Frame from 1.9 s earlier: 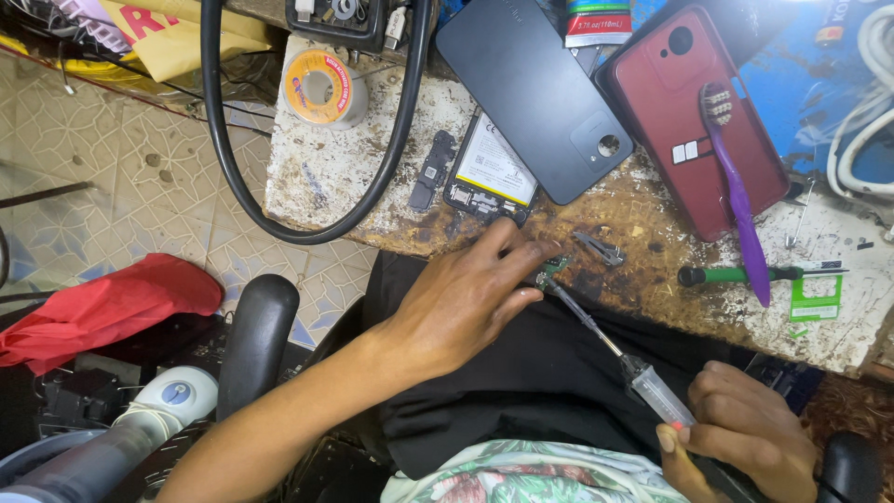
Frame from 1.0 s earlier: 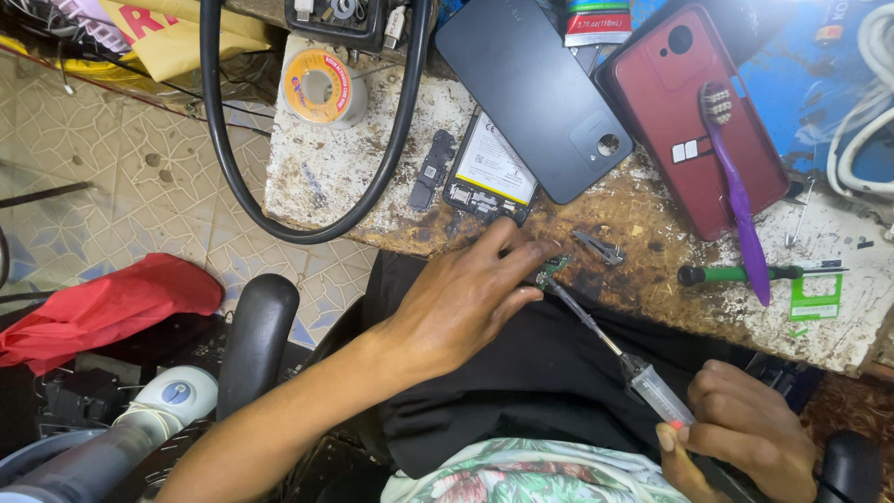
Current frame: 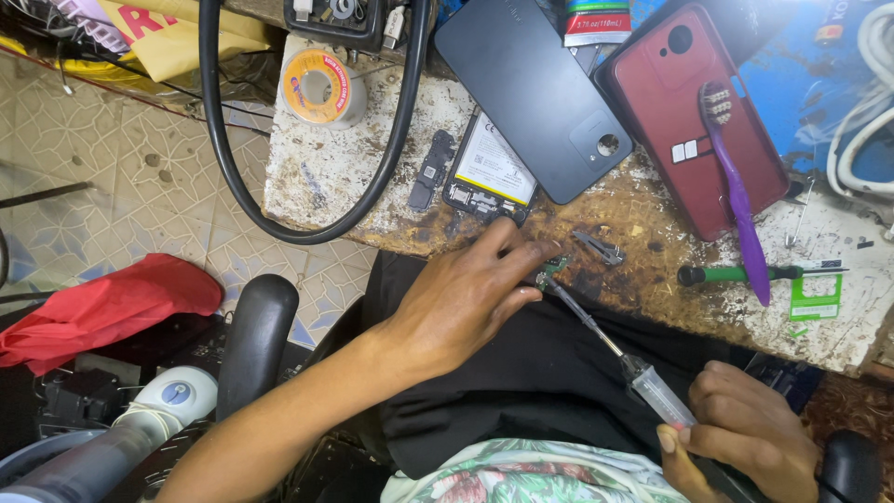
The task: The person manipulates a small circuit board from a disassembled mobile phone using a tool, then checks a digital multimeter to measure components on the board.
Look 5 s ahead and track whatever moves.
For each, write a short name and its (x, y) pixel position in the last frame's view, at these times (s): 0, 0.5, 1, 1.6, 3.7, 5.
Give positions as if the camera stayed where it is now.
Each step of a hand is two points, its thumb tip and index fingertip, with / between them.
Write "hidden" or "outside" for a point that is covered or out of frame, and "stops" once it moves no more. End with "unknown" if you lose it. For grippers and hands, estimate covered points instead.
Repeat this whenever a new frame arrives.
soldering iron with gray handle: (648, 384) (648, 384) (644, 386) (666, 390) hidden hidden
small green circuit board: (548, 270) (547, 270) (546, 270) (548, 271) (548, 275) (577, 219)
left hand: (535, 297)/(551, 253) (537, 296)/(553, 252) (536, 296)/(550, 253) (536, 294)/(552, 252) (549, 296)/(564, 253) (575, 245)/(591, 195)
right hand: (661, 430)/(682, 435) (657, 431)/(680, 432) (652, 428)/(679, 440) (670, 432)/(700, 452) unknown

